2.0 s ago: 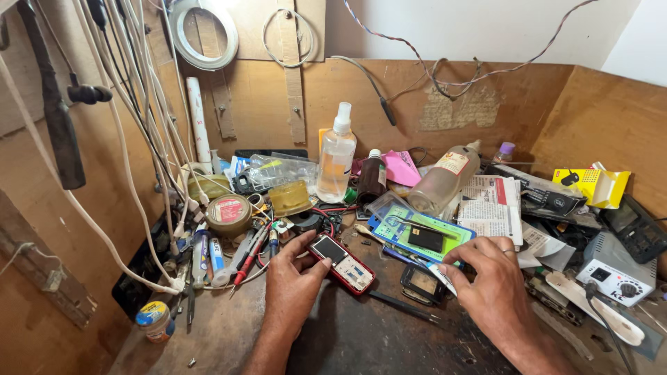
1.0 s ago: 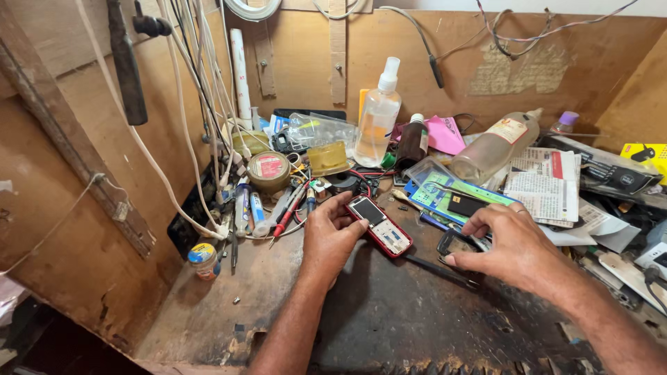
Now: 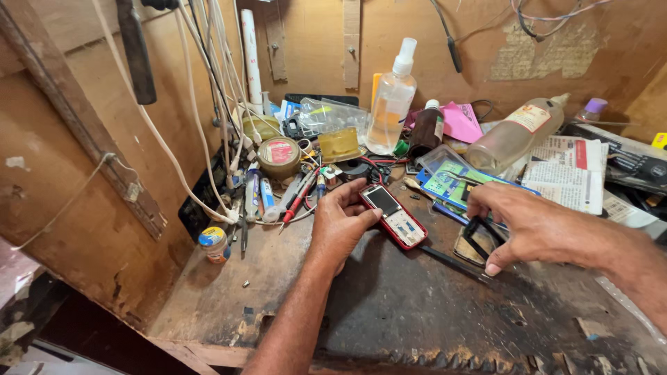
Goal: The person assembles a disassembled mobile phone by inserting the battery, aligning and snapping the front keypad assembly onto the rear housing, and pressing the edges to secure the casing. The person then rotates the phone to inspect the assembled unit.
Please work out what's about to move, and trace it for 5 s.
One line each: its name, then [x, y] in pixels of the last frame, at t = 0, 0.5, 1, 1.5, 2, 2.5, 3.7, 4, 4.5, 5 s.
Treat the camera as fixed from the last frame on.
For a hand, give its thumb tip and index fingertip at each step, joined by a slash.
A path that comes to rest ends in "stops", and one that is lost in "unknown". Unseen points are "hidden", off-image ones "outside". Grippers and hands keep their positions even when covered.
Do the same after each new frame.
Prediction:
red mobile phone body: [393, 216] [395, 218] [400, 229] [397, 224] [386, 208] stops
black screen cover frame: [484, 239] [475, 204] [410, 206] [389, 202] [384, 202] [381, 201] stops
left hand: [379, 212]/[366, 180] [378, 215]/[370, 185] [368, 201]/[371, 189] [362, 199]/[372, 192] [359, 201]/[371, 192] [360, 201]/[370, 193] [369, 196]/[366, 191] [365, 197]/[365, 190] [357, 192]/[371, 190] [356, 186]/[370, 191]
right hand: [485, 273]/[469, 216] [478, 198]/[467, 187] [412, 199]/[406, 176] [384, 210]/[394, 183] [382, 213]/[394, 186] [375, 210]/[385, 192] [374, 222]/[390, 185] [376, 225]/[391, 192] [379, 219]/[394, 190] [377, 219]/[382, 192]

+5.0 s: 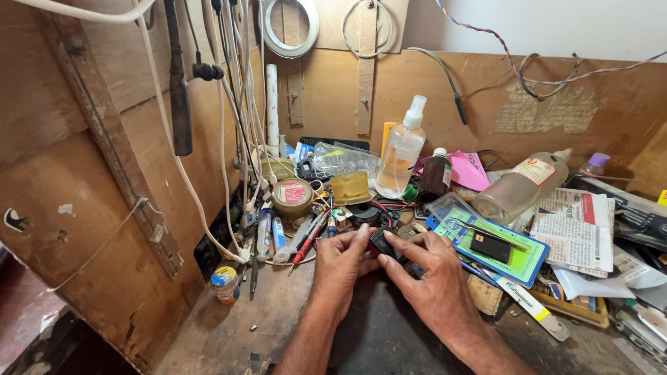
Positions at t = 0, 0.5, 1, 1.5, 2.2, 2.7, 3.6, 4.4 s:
red mobile phone body: [395, 252] [400, 263] [401, 264] [399, 260] [392, 260] [395, 261] stops
phone keypad: [486, 297] [486, 297] [486, 297] [481, 294] [476, 290] [476, 289] [509, 282] [429, 275]
left hand: [364, 228]/[378, 233] [377, 241]/[378, 230] [376, 242]/[379, 229] [371, 242]/[369, 220] [365, 244]/[367, 223] [368, 243]/[369, 224] stops
right hand: [385, 263]/[390, 235] [405, 242]/[405, 227] [408, 251]/[401, 246] [432, 286]/[438, 268] [464, 293]/[489, 288] [457, 295]/[493, 286] [531, 270]/[520, 263] [451, 265]/[439, 261]

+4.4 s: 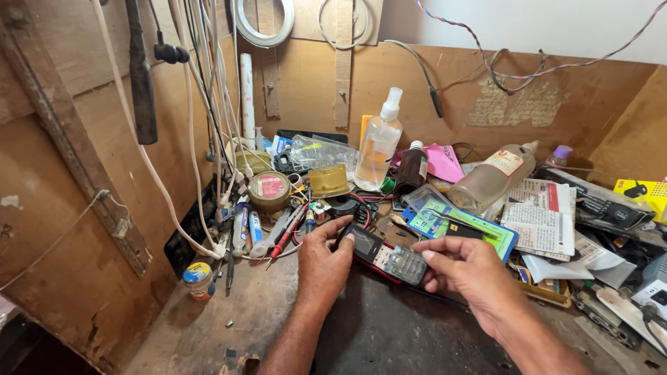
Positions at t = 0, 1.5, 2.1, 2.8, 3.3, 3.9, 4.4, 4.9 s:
phone keypad: [406, 265] [390, 260] [389, 254] [385, 255] [383, 256] [381, 257] [389, 272] [392, 272]
right hand: [428, 255]/[416, 252] [385, 275]/[400, 249] [416, 251]/[404, 254] [396, 258]/[392, 253] [394, 260]/[390, 253] [394, 260]/[391, 259] [372, 233]/[373, 234] [366, 228]/[367, 231]

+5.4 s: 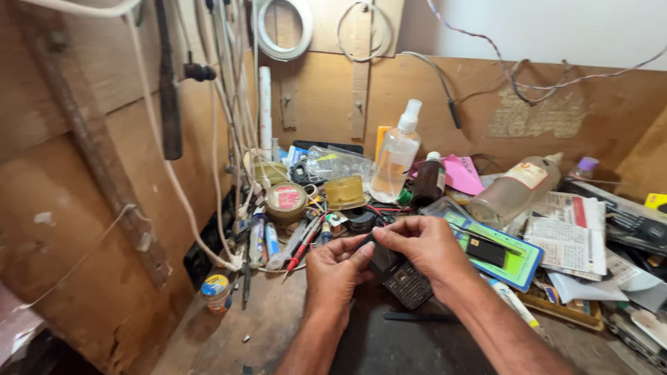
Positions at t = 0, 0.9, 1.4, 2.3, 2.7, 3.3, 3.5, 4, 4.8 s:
red mobile phone body: [396, 271] [382, 256] [396, 256] [388, 265] [397, 263] [395, 258] [405, 250] [374, 240] [371, 248]
black screen cover frame: [381, 256] [370, 245] hidden hidden hidden hidden hidden [364, 224] [363, 231]
phone keypad: [407, 286] hidden hidden hidden hidden hidden hidden [385, 258] [381, 271]
left hand: [370, 246]/[369, 237] [352, 229]/[368, 228] [375, 242]/[376, 232] [383, 261]/[379, 250] [389, 263]/[388, 248] [381, 256]/[383, 241] [385, 246]/[370, 222] [376, 251]/[374, 236] [378, 252]/[376, 237]
right hand: [379, 234]/[383, 241] [396, 276]/[397, 253] [411, 269]/[418, 255] [404, 266]/[407, 253] [415, 267]/[416, 253] [408, 269]/[411, 257] [417, 264]/[424, 249] [418, 263]/[412, 243] [401, 272]/[394, 266]

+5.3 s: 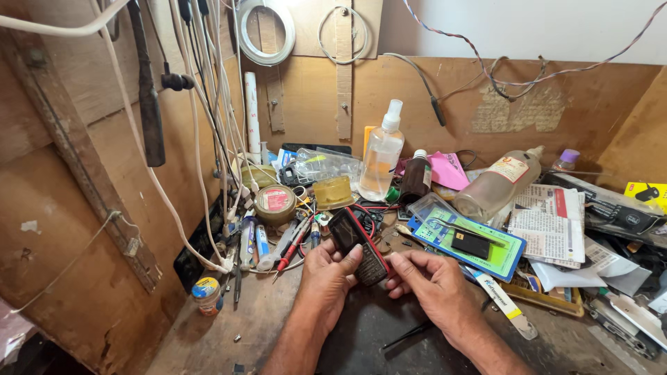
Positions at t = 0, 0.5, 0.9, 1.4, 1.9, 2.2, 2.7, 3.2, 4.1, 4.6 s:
red mobile phone body: [360, 247] [359, 248] [357, 253] [353, 249] [345, 246] [349, 248] [353, 249] stops
black screen cover frame: [347, 229] [349, 232] [347, 235] [342, 233] [333, 230] [337, 231] [341, 232] stops
flat white pry tool with yellow stripe: [504, 303] [504, 303] [504, 303] [509, 309] [513, 315] [516, 318] [493, 306] [473, 296] stops
small thin metal pin: hidden hidden hidden hidden hidden [482, 310] hidden hidden [383, 246] [394, 236]
left hand: [361, 247]/[360, 237] [363, 251]/[362, 237] [371, 249]/[366, 240] [364, 245]/[351, 229] [349, 239]/[341, 225] [353, 241]/[344, 227] [357, 243]/[346, 227] [356, 248]/[346, 232] stops
right hand: [396, 260]/[384, 267] [384, 267]/[379, 264] [381, 271]/[379, 267] [434, 244]/[430, 240] [462, 275]/[465, 271] [478, 308]/[476, 292] [471, 288]/[478, 280] [420, 248]/[416, 238] [386, 252]/[382, 245] [401, 244]/[396, 242]

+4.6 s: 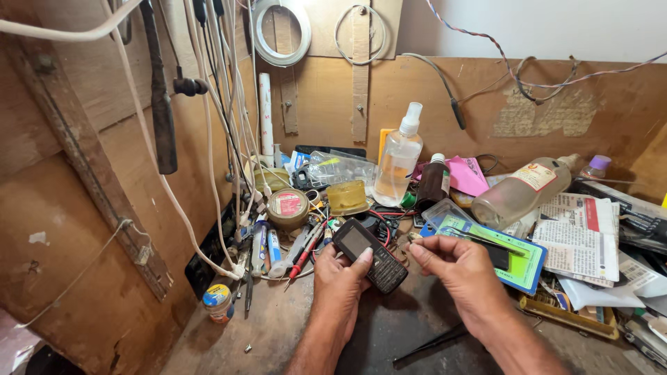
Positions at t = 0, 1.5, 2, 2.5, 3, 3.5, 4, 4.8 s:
small thin metal pin: [409, 243] [407, 243] [397, 253] [396, 255] [394, 255] [391, 258] stops
right hand: [416, 251]/[410, 249] [419, 250]/[411, 241] [404, 258]/[403, 254] [404, 261]/[404, 256] [400, 265]/[400, 257] [395, 270]/[397, 264] [398, 264]/[395, 254] [399, 268]/[394, 267]

